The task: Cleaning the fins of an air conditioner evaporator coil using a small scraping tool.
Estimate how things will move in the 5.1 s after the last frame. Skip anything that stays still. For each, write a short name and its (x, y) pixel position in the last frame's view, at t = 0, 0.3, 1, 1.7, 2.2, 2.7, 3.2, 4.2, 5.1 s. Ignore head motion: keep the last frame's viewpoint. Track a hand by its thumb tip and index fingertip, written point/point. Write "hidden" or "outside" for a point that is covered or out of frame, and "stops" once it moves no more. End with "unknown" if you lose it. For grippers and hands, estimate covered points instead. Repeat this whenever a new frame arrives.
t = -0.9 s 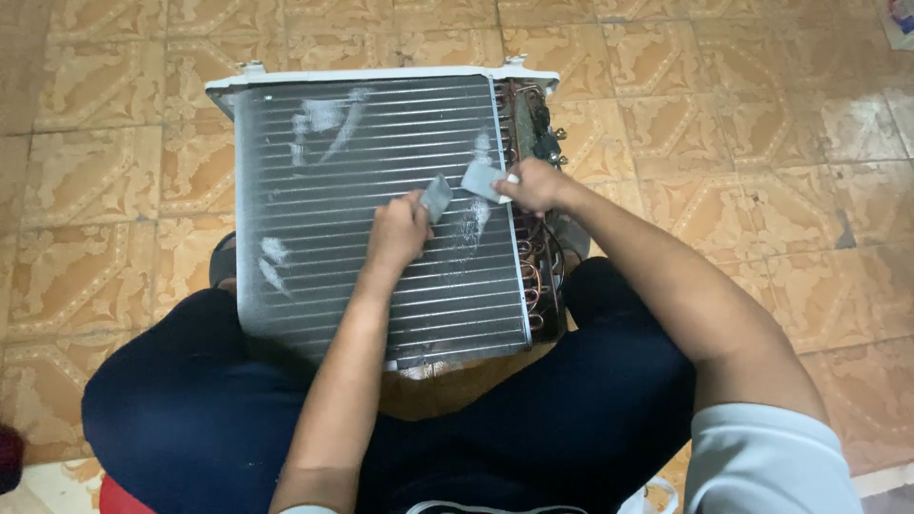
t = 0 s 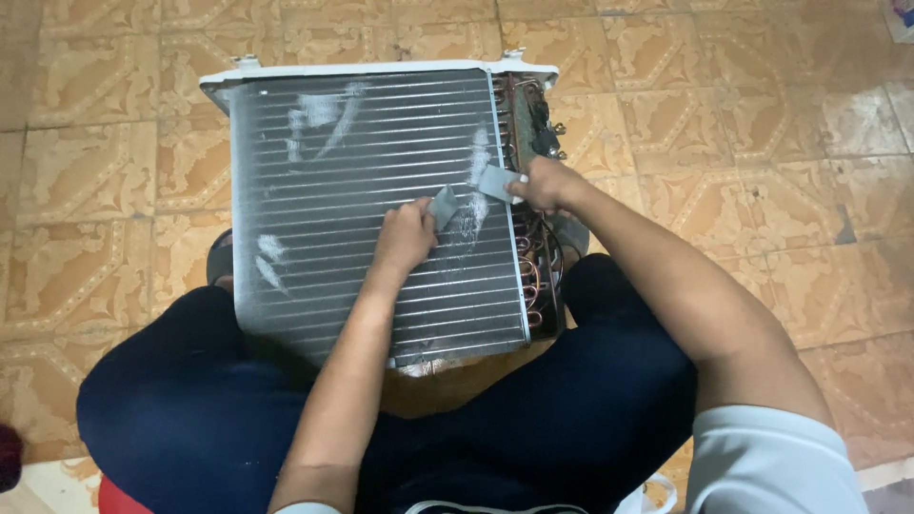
gray fin scraper: (441, 208) (458, 212) (460, 215) (461, 213) (446, 207) (452, 210) (448, 206) (443, 203) (449, 211)
gray fin scraper with white handle: (501, 183) (499, 203) (493, 204) (492, 205) (494, 194) (490, 201) (487, 201) (486, 194) (501, 198)
left hand: (428, 215)/(429, 204) (446, 221)/(448, 209) (446, 222)/(450, 212) (447, 226)/(451, 217) (436, 216)/(440, 205) (440, 220)/(443, 208) (439, 216)/(442, 206) (433, 213)/(435, 203) (437, 219)/(441, 208)
right hand: (511, 193)/(531, 207) (511, 211)/(523, 219) (502, 211)/(512, 211) (497, 208)/(510, 215) (503, 211)/(517, 216) (496, 205)/(509, 210) (497, 205)/(507, 207) (496, 200)/(507, 200) (519, 221)/(523, 209)

